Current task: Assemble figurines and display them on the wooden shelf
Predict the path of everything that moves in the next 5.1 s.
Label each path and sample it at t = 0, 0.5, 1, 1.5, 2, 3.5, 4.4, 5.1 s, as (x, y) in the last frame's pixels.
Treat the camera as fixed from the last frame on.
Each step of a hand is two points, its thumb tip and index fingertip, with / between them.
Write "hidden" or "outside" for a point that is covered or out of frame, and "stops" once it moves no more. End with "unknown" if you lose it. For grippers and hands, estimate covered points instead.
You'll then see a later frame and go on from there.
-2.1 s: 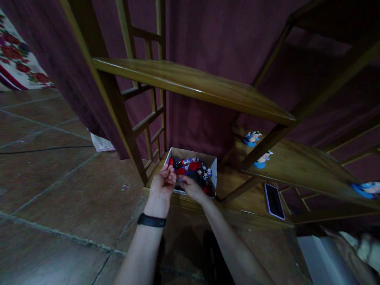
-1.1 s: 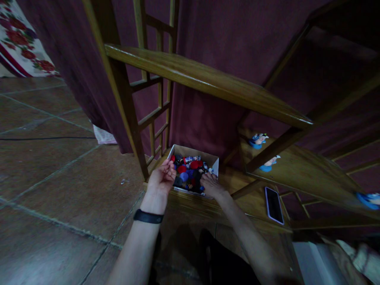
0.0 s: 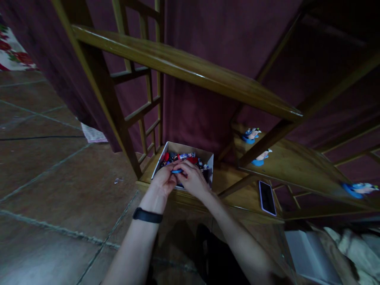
round blue figurine base: (176, 171) (162, 166) (162, 167) (166, 165) (197, 176) (212, 187) (261, 240) (276, 281)
small white and blue figurine: hidden hidden hidden hidden (207, 172) (219, 184) (261, 230) (279, 267)
left hand: (178, 164)/(180, 160) (164, 167)/(163, 157) (163, 165)/(164, 157) (166, 162)/(167, 157) (196, 174)/(198, 172) (207, 189)/(210, 185) (262, 239)/(260, 229) (276, 280)/(271, 264)
right hand: (178, 174)/(172, 171) (198, 174)/(199, 167) (175, 189)/(173, 178) (197, 172)/(195, 168) (206, 176)/(207, 170) (218, 188)/(215, 179) (265, 239)/(260, 230) (288, 284)/(277, 270)

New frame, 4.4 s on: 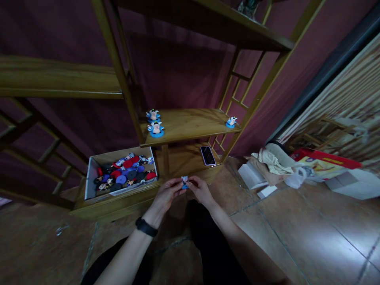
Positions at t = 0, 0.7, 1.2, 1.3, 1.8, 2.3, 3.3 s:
round blue figurine base: (185, 187) (196, 202) (197, 205) (195, 203) (198, 200) (203, 200) (198, 202)
small white and blue figurine: (185, 180) (195, 194) (196, 197) (194, 197) (198, 193) (203, 192) (197, 195)
left hand: (184, 185)/(184, 181) (195, 202)/(192, 195) (195, 204)/(192, 197) (194, 203)/(192, 197) (196, 199)/(196, 194) (203, 199)/(202, 194) (197, 200)/(195, 195)
right hand: (187, 184)/(185, 181) (199, 199)/(197, 196) (199, 202)/(199, 198) (199, 200)/(199, 197) (200, 197)/(200, 194) (205, 196)/(205, 194) (200, 198)/(200, 194)

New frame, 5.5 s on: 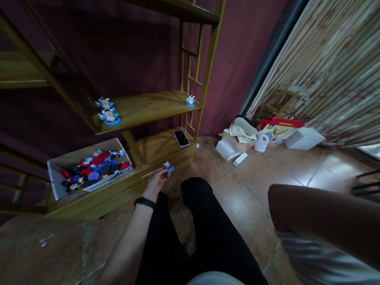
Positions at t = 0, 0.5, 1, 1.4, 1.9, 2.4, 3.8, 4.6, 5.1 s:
round blue figurine base: (170, 169) (168, 170) (180, 173) (186, 172) (187, 172) (183, 170) (172, 167) (168, 170) (167, 171)
small white and blue figurine: (167, 165) (165, 165) (177, 168) (185, 166) (187, 166) (183, 165) (171, 163) (167, 165) (165, 166)
left hand: (168, 171)/(167, 167) (168, 172)/(166, 168) (178, 174)/(176, 169) (185, 172)/(184, 167) (187, 170)/(185, 167) (183, 170)/(182, 165) (175, 170)/(171, 163) (171, 172)/(167, 166) (166, 171)/(165, 167)

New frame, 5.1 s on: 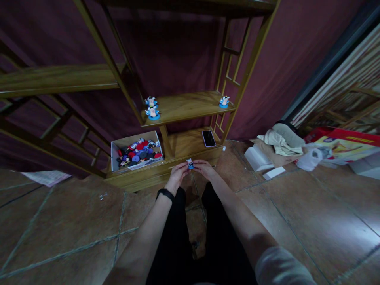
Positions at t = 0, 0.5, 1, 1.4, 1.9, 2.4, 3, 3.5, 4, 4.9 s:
round blue figurine base: (191, 167) (189, 168) (191, 167) (189, 167) (184, 166) (182, 167) (187, 166) (187, 161) (190, 160) (195, 162)
small white and blue figurine: (189, 162) (187, 163) (189, 161) (187, 162) (182, 161) (181, 162) (186, 161) (188, 164) (192, 163) (196, 158)
left hand: (190, 166)/(189, 163) (188, 167)/(187, 164) (190, 167)/(189, 162) (190, 169)/(188, 163) (185, 168)/(183, 162) (183, 168)/(181, 164) (186, 165)/(186, 162) (188, 165)/(185, 159) (191, 165)/(191, 160) (196, 164)/(195, 159)
right hand: (194, 165)/(194, 163) (191, 166)/(192, 164) (192, 165)/(194, 164) (192, 165)/(193, 163) (188, 168)/(186, 163) (185, 168)/(184, 164) (189, 164)/(189, 162) (190, 165)/(190, 160) (193, 164)/(194, 160) (197, 161)/(197, 160)

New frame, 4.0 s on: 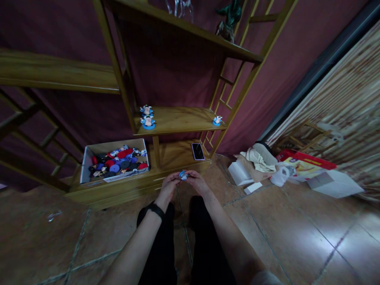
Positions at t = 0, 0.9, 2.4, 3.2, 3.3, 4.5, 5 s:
right hand: (186, 179)/(186, 175) (189, 176)/(189, 174) (188, 176)/(187, 174) (190, 173)/(188, 173) (190, 173)/(188, 173) (188, 178)/(188, 172) (189, 177)/(188, 172)

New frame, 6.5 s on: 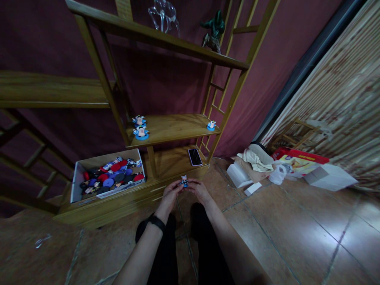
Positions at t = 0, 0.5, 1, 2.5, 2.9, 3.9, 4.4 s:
small white and blue figurine: (184, 179) (183, 180) (186, 180) (186, 179) (186, 179) (185, 187) (184, 182)

